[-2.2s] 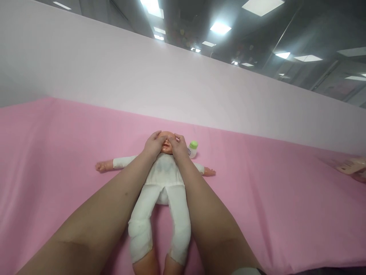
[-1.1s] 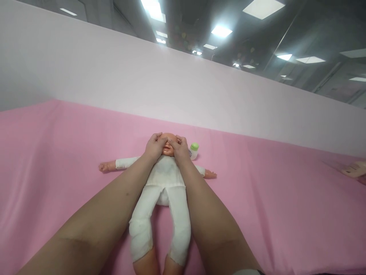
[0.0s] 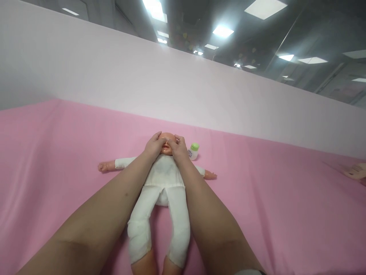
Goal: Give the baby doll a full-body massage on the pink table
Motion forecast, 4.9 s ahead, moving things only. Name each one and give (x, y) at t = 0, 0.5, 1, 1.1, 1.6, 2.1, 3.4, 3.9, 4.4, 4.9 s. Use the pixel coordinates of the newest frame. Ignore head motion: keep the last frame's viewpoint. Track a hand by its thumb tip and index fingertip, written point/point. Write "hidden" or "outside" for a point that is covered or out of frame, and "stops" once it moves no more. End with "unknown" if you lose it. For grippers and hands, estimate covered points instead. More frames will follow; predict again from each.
left hand: (166, 139)/(163, 132) (163, 138)/(162, 132) (166, 139)/(162, 133) (166, 139)/(162, 134) (160, 137)/(162, 136) (166, 148)/(162, 144) (162, 143)/(163, 143) (166, 147)/(163, 143) (159, 141)/(164, 143) (166, 148)/(163, 143)
right hand: (168, 139)/(175, 135) (175, 140)/(175, 135) (169, 139)/(175, 136) (168, 139)/(175, 136) (179, 140)/(176, 140) (168, 150)/(175, 145) (174, 145)/(176, 145) (169, 149)/(175, 141) (177, 144)/(175, 141) (167, 150)/(175, 143)

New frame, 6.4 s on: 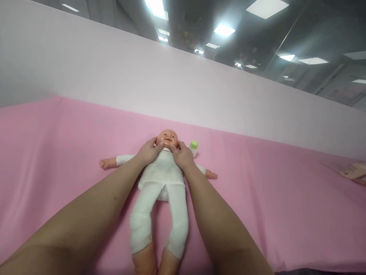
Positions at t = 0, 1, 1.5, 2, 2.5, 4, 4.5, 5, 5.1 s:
right hand: (171, 146)/(175, 143) (170, 147)/(174, 142) (174, 144)/(175, 142) (169, 147)/(175, 142) (176, 144)/(175, 141) (194, 150)/(192, 141) (196, 151)/(193, 141) (190, 149)/(191, 141) (187, 149)/(191, 140)

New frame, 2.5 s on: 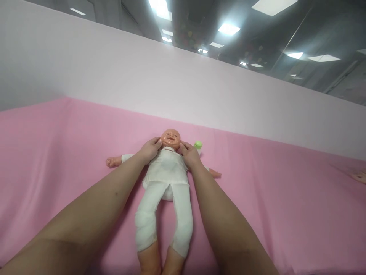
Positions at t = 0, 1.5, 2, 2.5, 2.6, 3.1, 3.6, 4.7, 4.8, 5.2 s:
right hand: (180, 144)/(179, 142) (198, 150)/(196, 141) (200, 152)/(196, 142) (194, 150)/(195, 142) (190, 150)/(195, 141) (151, 181)/(156, 153) (149, 189)/(158, 151) (155, 181)/(163, 152) (153, 185)/(160, 155) (144, 199)/(151, 157)

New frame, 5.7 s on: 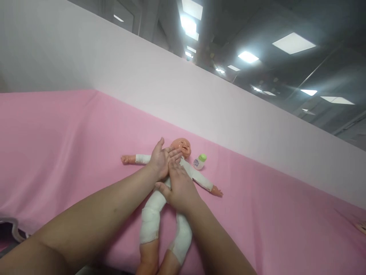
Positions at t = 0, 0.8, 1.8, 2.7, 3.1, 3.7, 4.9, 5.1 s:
baby doll in white outfit: (171, 186) (171, 186) (170, 179) (168, 179) (164, 176) (165, 177) stops
left hand: (163, 138)/(177, 146) (172, 156)/(170, 160) (169, 162)/(170, 159) (172, 163)/(175, 158) (164, 155)/(163, 160) (165, 159)/(165, 160) (181, 179)/(187, 169) (175, 169)/(177, 158)
right hand: (155, 185)/(169, 161) (165, 188)/(161, 176) (187, 170)/(183, 163) (190, 178)/(185, 166) (172, 185)/(166, 172) (165, 183)/(164, 167) (187, 174)/(181, 169) (188, 174)/(181, 168)

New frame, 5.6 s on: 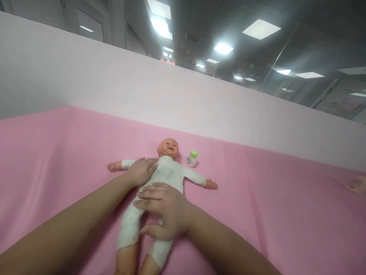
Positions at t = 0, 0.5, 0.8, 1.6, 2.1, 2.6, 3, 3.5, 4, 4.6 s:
left hand: (158, 165)/(162, 163) (157, 166)/(160, 162) (158, 165)/(160, 163) (168, 175)/(170, 164) (152, 162)/(153, 164) (154, 165)/(155, 165) (147, 168)/(151, 163) (132, 162)/(126, 151) (127, 153)/(125, 150) (124, 155)/(124, 155)
right hand: (140, 235)/(133, 205) (166, 176)/(165, 164) (179, 171)/(176, 168) (181, 176)/(176, 170) (153, 211)/(143, 193) (164, 179)/(163, 165) (182, 173)/(178, 165) (203, 186)/(204, 179) (204, 175)/(206, 174) (207, 173)/(208, 170)

